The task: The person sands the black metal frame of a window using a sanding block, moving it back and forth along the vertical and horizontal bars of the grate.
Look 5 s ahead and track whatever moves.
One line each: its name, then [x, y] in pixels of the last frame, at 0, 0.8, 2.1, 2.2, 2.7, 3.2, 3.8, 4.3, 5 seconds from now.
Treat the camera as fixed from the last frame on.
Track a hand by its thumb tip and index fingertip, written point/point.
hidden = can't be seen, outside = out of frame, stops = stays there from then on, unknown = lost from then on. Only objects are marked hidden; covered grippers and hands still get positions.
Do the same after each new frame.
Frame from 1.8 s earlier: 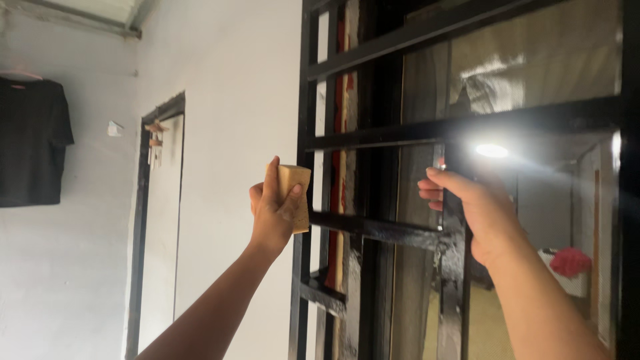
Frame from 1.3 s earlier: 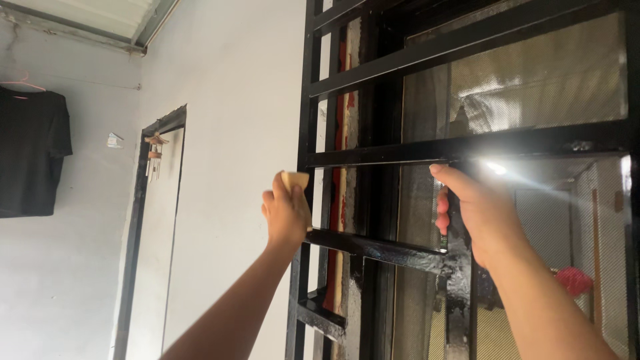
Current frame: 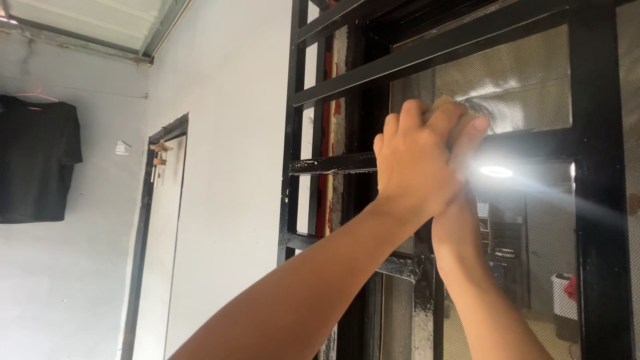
yellow sanding sponge: [450, 115] [353, 159] [360, 167] [337, 172] [311, 150] [315, 125] [314, 134] [313, 103] [314, 145]
left hand: [488, 129]/[461, 112] [359, 133]/[351, 144] [354, 172]/[379, 146] [335, 176]/[353, 151] [323, 160]/[313, 135] [313, 130]/[313, 119] [316, 144]/[317, 125] [312, 117]/[313, 98] [315, 150]/[317, 138]
right hand: [457, 148]/[437, 140] [582, 165]/[639, 135] [562, 157]/[555, 178] [570, 163]/[567, 180] [449, 208]/[505, 169] [440, 198]/[452, 215] [447, 204]/[457, 221] [444, 201]/[455, 221] [533, 165]/[569, 125]

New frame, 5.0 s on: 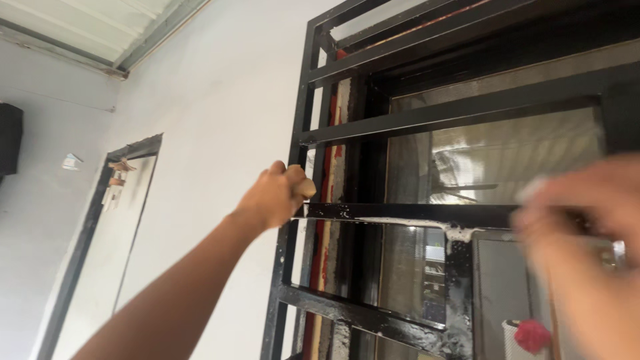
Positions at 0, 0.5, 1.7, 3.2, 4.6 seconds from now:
yellow sanding sponge: [303, 186] [325, 127] [336, 122] [367, 138] [452, 119]
left hand: [304, 191]/[306, 180] [328, 129]/[316, 122] [342, 124]/[330, 127] [364, 155]/[370, 114] [429, 143]/[441, 104]
right hand: [516, 231]/[544, 200] [589, 174]/[602, 164] [585, 187]/[598, 169] [585, 188]/[590, 175] [582, 147]/[610, 149]

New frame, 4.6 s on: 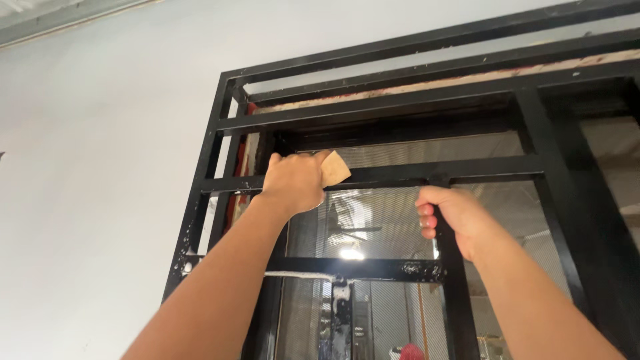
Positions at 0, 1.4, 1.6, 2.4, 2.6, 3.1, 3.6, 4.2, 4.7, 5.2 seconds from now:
yellow sanding sponge: [333, 170] [321, 166] [324, 164] [341, 77] [369, 87] [525, 66] [437, 79] [313, 98] [259, 114] [250, 90]
left hand: [315, 189]/[326, 157] [310, 192]/[319, 154] [311, 190]/[320, 153] [357, 80]/[325, 62] [399, 73]/[384, 68] [540, 94]/[561, 53] [412, 96]/[421, 60] [300, 123]/[297, 87] [238, 125]/[251, 95] [251, 105]/[239, 89]
right hand: [417, 200]/[431, 203] [409, 195]/[418, 203] [446, 193]/[471, 207] [537, 190]/[545, 190] [538, 188]/[545, 189] [540, 184]/[549, 181] [559, 188]/[571, 181] [577, 230]/[594, 235] unknown

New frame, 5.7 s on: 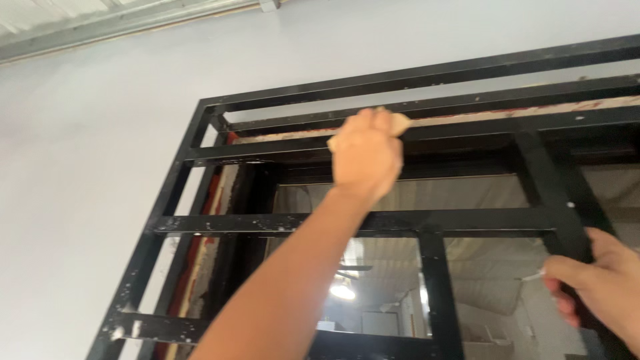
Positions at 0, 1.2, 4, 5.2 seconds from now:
yellow sanding sponge: [388, 125] [517, 119] [225, 87] [436, 65]
left hand: [391, 137]/[384, 114] [518, 137]/[534, 115] [236, 107]/[219, 83] [413, 96]/[440, 61]
right hand: [546, 268]/[559, 258] [518, 258]/[528, 250] [573, 319]/[584, 312] [540, 278]/[556, 269]

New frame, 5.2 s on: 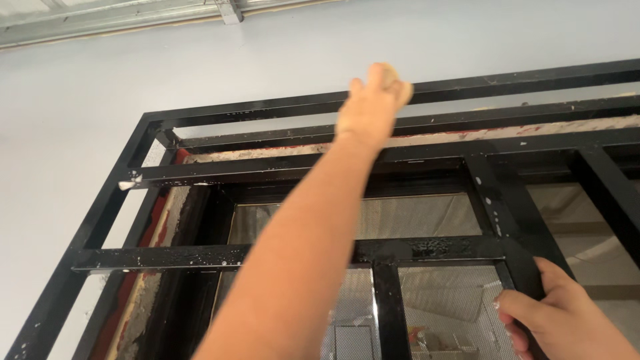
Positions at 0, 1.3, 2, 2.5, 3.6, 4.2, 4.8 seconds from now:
yellow sanding sponge: [396, 88] [346, 106] [331, 154] [293, 129] [390, 114] [286, 127] [226, 128]
left hand: [375, 118]/[400, 84] [335, 122]/[334, 96] [329, 152]/[328, 153] [289, 128]/[291, 112] [376, 126]/[386, 126] [278, 147]/[288, 141] [224, 148]/[234, 139]
right hand: [498, 301]/[512, 292] [494, 299]/[502, 283] [496, 306]/[511, 298] [494, 308]/[506, 297] [473, 293]/[479, 269] [507, 303]/[518, 279] [548, 310]/[562, 292]

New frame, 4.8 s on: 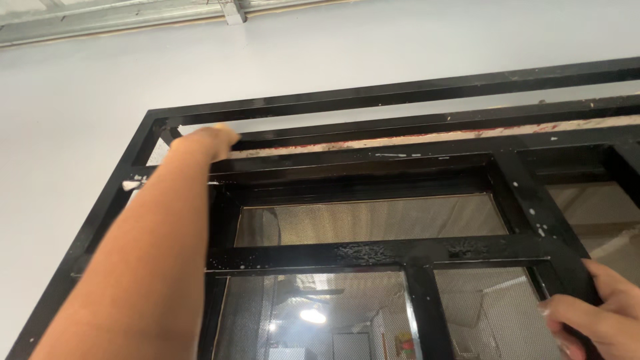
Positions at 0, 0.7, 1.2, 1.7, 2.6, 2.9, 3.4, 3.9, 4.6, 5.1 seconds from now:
yellow sanding sponge: [224, 135] [219, 126] [302, 117] [402, 106] [345, 122] [345, 111] [376, 87] [384, 101] hidden hidden
left hand: [222, 154]/[232, 145] [238, 152]/[231, 136] [336, 145]/[328, 133] [408, 127]/[404, 122] [335, 149]/[345, 143] [337, 142]/[351, 134] [350, 124]/[374, 113] [371, 125]/[381, 121] [372, 131]/[367, 127] [391, 127]/[388, 122]
right hand: [547, 306]/[561, 289] [537, 302]/[548, 279] [484, 293]/[494, 274] [462, 292]/[469, 266] [446, 293]/[454, 279] [446, 294]/[452, 280] [508, 256]/[530, 222] [529, 259]/[541, 263] [537, 282]/[532, 273] [530, 278]/[524, 267]

